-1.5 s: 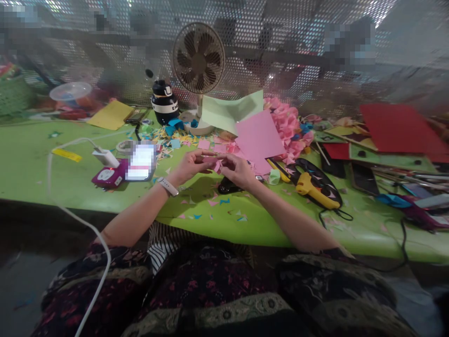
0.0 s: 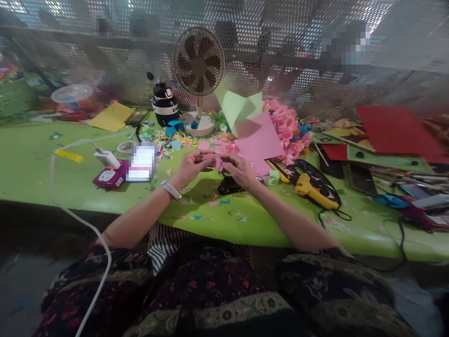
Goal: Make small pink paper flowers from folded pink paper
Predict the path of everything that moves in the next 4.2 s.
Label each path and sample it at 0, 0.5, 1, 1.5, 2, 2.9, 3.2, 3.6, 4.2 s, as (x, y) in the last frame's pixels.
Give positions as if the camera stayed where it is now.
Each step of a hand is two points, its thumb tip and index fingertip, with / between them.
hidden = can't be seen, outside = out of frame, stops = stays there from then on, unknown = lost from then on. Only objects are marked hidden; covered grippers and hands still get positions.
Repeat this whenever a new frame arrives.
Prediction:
left hand: (215, 160)/(213, 155) (214, 160)/(212, 154) (214, 160)/(212, 155) (218, 164)/(217, 157) (218, 167)/(219, 159) (220, 179)/(221, 172) (219, 177)/(220, 170) (218, 176)/(219, 157) (215, 173)/(221, 154)
right hand: (222, 165)/(216, 161) (220, 163)/(217, 162) (220, 164)/(216, 163) (218, 173)/(215, 170) (217, 173)/(216, 173) (221, 178)/(213, 175) (221, 176)/(216, 174) (216, 170)/(216, 167) (218, 165)/(219, 165)

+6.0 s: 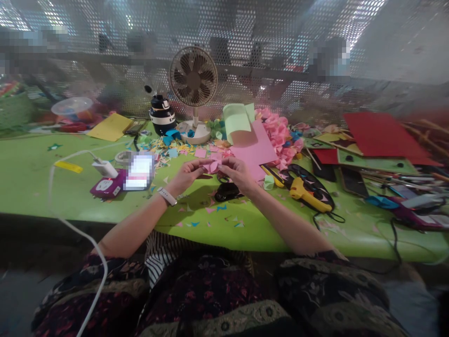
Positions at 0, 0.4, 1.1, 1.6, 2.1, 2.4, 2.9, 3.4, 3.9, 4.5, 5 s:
right hand: (216, 166)/(218, 168) (217, 171)/(217, 158) (216, 170)/(211, 168) (216, 168)/(211, 167) (214, 169)/(210, 169) (217, 165)/(215, 163) (217, 164)/(217, 163) (217, 168)/(214, 167) (220, 162)/(216, 159) stops

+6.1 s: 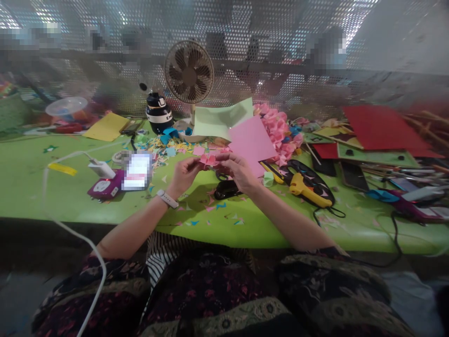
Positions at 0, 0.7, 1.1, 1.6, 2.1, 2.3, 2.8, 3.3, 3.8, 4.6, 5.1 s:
left hand: (206, 164)/(206, 163) (206, 164)/(207, 163) (205, 166)/(208, 164) (206, 168)/(212, 164) (205, 170)/(211, 164) (206, 171)/(211, 165) (205, 169)/(210, 165) (207, 170)/(208, 167) (207, 181)/(212, 163) (211, 169)/(212, 163) (210, 170)/(210, 170)
right hand: (220, 162)/(217, 160) (218, 160)/(216, 156) (215, 166)/(214, 163) (214, 167)/(216, 165) (214, 168)/(210, 167) (216, 168)/(210, 166) (218, 169)/(210, 167) (215, 171)/(210, 172) (216, 179)/(208, 168) (215, 173)/(211, 173) (215, 170)/(210, 165)

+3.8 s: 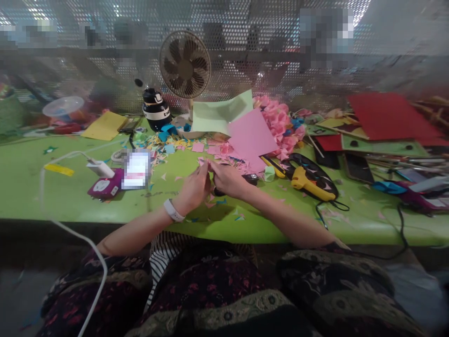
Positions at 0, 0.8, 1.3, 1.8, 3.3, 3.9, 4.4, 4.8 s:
left hand: (207, 177)/(211, 159) (210, 165)/(211, 159) (210, 166)/(209, 166) (207, 167)/(209, 157) (213, 165)/(209, 169) (205, 163)/(203, 168) (196, 171)/(194, 173) (197, 173)/(189, 176)
right hand: (216, 175)/(207, 164) (215, 169)/(210, 169) (215, 166)/(210, 161) (208, 165)/(210, 164) (214, 162)/(215, 158) (219, 156)/(217, 157) (243, 148)/(243, 150) (246, 159)/(246, 160)

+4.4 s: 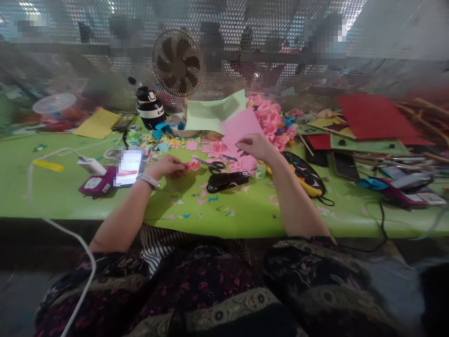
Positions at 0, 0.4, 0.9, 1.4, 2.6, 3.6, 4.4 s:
black-handled scissors: (211, 166) (211, 166) (211, 166) (207, 163) (214, 154) stops
left hand: (190, 169)/(188, 170) (190, 171)/(183, 173) (189, 169)/(178, 173) (185, 160)/(181, 161) (196, 148)/(195, 149) stops
right hand: (235, 146)/(236, 148) (238, 157)/(239, 158) (231, 155)/(231, 157) (214, 167)/(213, 162) (217, 163)/(223, 162) (215, 169)/(222, 166) (213, 169)/(221, 166)

